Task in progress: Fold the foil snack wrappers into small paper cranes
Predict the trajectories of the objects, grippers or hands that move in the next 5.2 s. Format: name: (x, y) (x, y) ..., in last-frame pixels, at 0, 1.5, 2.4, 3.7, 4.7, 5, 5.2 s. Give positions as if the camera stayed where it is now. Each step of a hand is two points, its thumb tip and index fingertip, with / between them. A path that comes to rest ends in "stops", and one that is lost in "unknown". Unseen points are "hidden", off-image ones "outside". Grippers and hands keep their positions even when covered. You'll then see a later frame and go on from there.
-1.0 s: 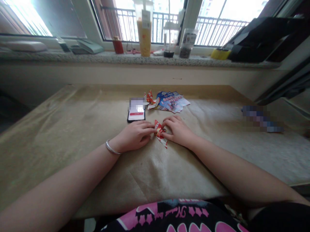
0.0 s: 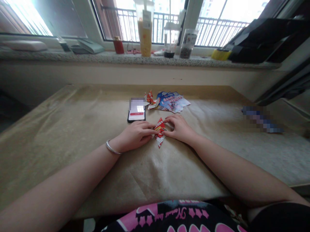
left hand: (152, 135)/(160, 133) (154, 130)/(155, 130) (153, 132)/(157, 132) (148, 134)/(152, 134) (152, 136)/(157, 136) (153, 136)/(160, 135) (153, 137)/(163, 134)
right hand: (162, 133)/(164, 124) (161, 130)/(161, 131) (163, 133)/(158, 133) (166, 133)/(165, 134) (159, 144)/(159, 130) (164, 137)/(160, 132) (166, 132)/(161, 130)

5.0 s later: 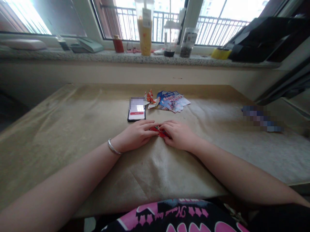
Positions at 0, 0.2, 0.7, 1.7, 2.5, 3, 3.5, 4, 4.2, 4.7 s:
left hand: (153, 136)/(161, 134) (153, 136)/(163, 133) (155, 145)/(162, 131) (151, 138)/(153, 132) (149, 133)/(146, 132) (151, 133)/(154, 128) (155, 133)/(159, 129) (155, 135)/(160, 131) (156, 135)/(160, 131) (154, 136)/(161, 133)
right hand: (164, 136)/(160, 131) (166, 132)/(161, 130) (165, 130)/(160, 131) (174, 128)/(171, 132) (171, 129)/(173, 129) (165, 132)/(165, 130) (161, 132)/(161, 131) (161, 133)/(160, 131) (161, 132)/(160, 130) (163, 133)/(163, 133)

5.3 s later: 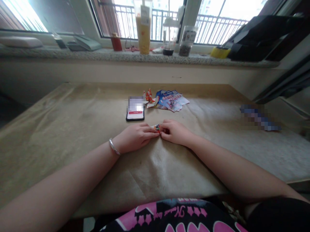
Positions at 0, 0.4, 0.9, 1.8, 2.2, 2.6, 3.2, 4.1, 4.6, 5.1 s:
left hand: (153, 137)/(160, 135) (154, 137)/(161, 134) (154, 136)/(161, 133) (155, 137)/(161, 133) (155, 137)/(160, 134) (156, 136)/(160, 134) (155, 137)/(159, 135) (156, 136)/(155, 136) stops

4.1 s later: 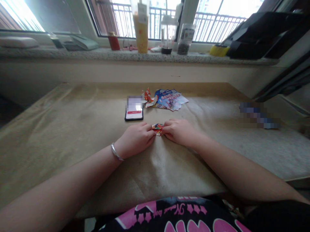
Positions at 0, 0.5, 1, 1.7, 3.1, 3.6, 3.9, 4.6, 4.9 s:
left hand: (154, 136)/(154, 136) (153, 136)/(152, 136) (153, 136)/(153, 136) (153, 137)/(156, 135) (155, 139)/(161, 134) (156, 142)/(163, 136) (155, 139)/(158, 136) (156, 143)/(160, 135) (155, 138)/(158, 135)
right hand: (164, 133)/(163, 134) (165, 134)/(164, 135) (166, 133)/(166, 135) (170, 134)/(167, 136) (166, 129)/(161, 128) (169, 129)/(161, 129) (168, 129)/(162, 129) (165, 128)/(158, 127) (164, 131)/(158, 130)

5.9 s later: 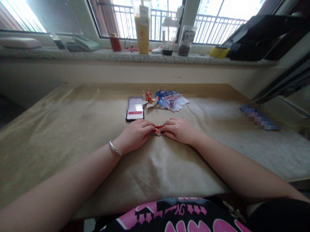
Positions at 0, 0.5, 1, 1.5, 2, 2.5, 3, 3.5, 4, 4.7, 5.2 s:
left hand: (150, 132)/(158, 131) (156, 134)/(155, 132) (156, 133)/(152, 134) (155, 133)/(152, 134) (153, 134)/(154, 133) (153, 136)/(160, 132) (153, 136)/(158, 133) (154, 135)/(159, 131) (153, 135)/(158, 132) (154, 136)/(159, 132) (151, 136)/(155, 135)

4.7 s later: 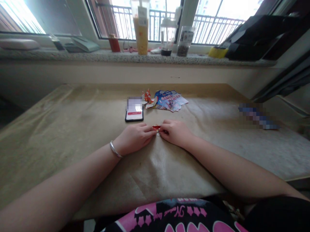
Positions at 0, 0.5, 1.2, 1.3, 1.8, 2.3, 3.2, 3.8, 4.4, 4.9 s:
left hand: (153, 136)/(158, 133) (150, 136)/(154, 135) (148, 135)/(152, 135) (149, 135)/(153, 135) (148, 135)/(150, 136) (146, 135)/(148, 136) (148, 132)/(149, 128) (148, 134)/(154, 122) (147, 131)/(151, 129) (154, 135)/(154, 136)
right hand: (160, 132)/(161, 133) (161, 134)/(159, 134) (165, 133)/(164, 135) (165, 133)/(164, 135) (167, 133)/(167, 136) (167, 134)/(166, 135) (162, 134)/(160, 125) (161, 134)/(160, 124) (163, 130)/(162, 130) (161, 135)/(160, 135)

